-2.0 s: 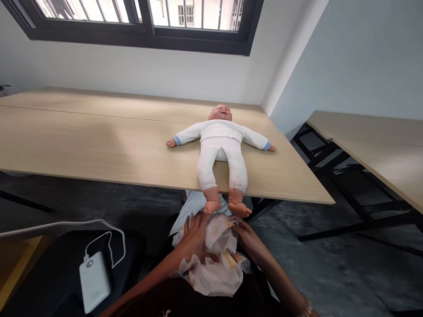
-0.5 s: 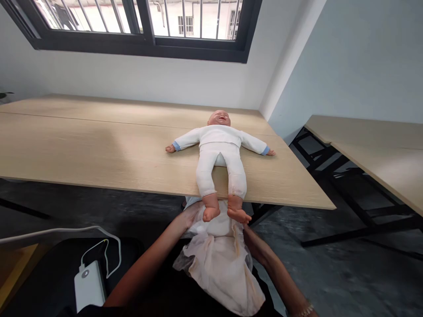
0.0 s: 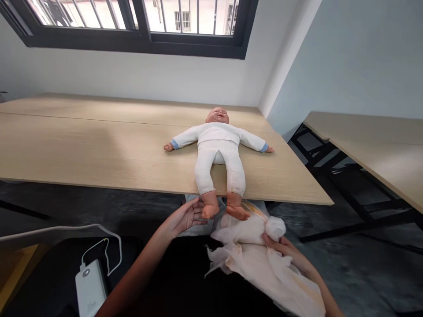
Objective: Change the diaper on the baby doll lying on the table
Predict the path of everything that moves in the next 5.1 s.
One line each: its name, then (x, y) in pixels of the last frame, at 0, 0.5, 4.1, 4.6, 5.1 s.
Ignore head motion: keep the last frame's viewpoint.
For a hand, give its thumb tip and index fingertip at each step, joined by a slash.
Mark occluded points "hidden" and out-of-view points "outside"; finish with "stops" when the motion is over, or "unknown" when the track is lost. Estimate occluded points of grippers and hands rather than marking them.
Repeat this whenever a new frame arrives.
white disposable diaper: (261, 255) (283, 259) hidden (222, 169) (222, 169)
left hand: (199, 198)/(209, 206) (200, 192)/(232, 197) (224, 148)/(256, 151) (219, 182)/(241, 177) (218, 185)/(238, 187)
right hand: (260, 236)/(261, 236) (297, 259)/(301, 259) unknown

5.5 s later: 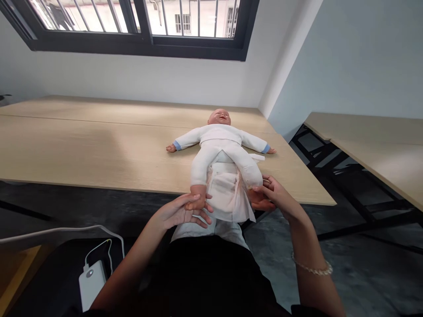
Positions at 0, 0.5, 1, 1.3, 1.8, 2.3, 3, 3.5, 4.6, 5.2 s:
white disposable diaper: (225, 183) (225, 183) (220, 177) (224, 160) (226, 160) (229, 165) stops
left hand: (201, 196)/(212, 200) (196, 196)/(192, 194) (204, 199)/(197, 192) (212, 203)/(204, 196) (236, 172)/(241, 164) (243, 151)/(240, 153) (243, 152)/(246, 154) (244, 154)/(240, 153) (244, 154)/(251, 145) (244, 153)/(241, 154)
right hand: (252, 185)/(255, 178) (222, 213)/(229, 187) (230, 183)/(220, 180) (222, 135)/(226, 140) (221, 136)/(225, 137) (250, 158)/(251, 162) (236, 144)/(240, 141) (249, 151)/(254, 163) (245, 149)/(243, 147) (251, 150)/(253, 147)

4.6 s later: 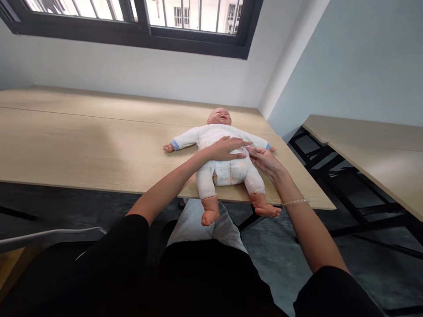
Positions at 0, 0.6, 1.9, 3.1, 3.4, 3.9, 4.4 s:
left hand: (246, 156)/(253, 147) (247, 155)/(242, 156) (249, 150)/(242, 154) (244, 147)/(240, 150) (244, 142)/(236, 149) (242, 143)/(239, 148) (233, 145)/(235, 144)
right hand: (247, 151)/(245, 149) (253, 152)/(255, 148) (256, 147)/(260, 147) (246, 140)/(252, 139) (246, 141)/(254, 140) (244, 140)/(253, 141) (232, 147)/(232, 146)

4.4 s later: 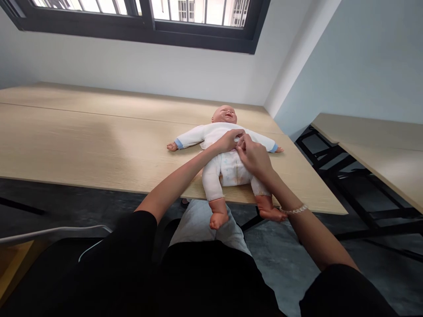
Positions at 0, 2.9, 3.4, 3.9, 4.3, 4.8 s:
left hand: (239, 145)/(241, 144) (211, 166)/(213, 164) unknown
right hand: (238, 148)/(238, 146) (245, 151)/(244, 155) (244, 151)/(244, 155) (244, 151)/(244, 155) (244, 151)/(244, 155) (204, 145)/(209, 144)

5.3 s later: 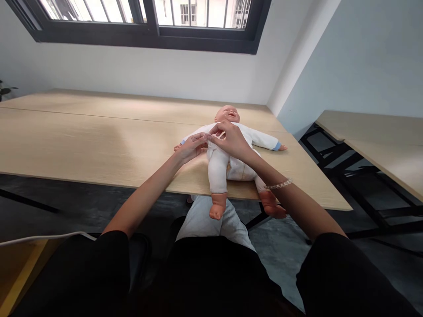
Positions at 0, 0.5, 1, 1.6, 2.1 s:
left hand: (209, 138)/(207, 141) (207, 134)/(208, 138) (218, 145)/(215, 149) (218, 147)/(211, 155) (220, 150)/(212, 148)
right hand: (206, 136)/(210, 138) (208, 134)/(209, 135) (219, 135)/(220, 137) (229, 141)/(230, 143) (234, 146)/(234, 146)

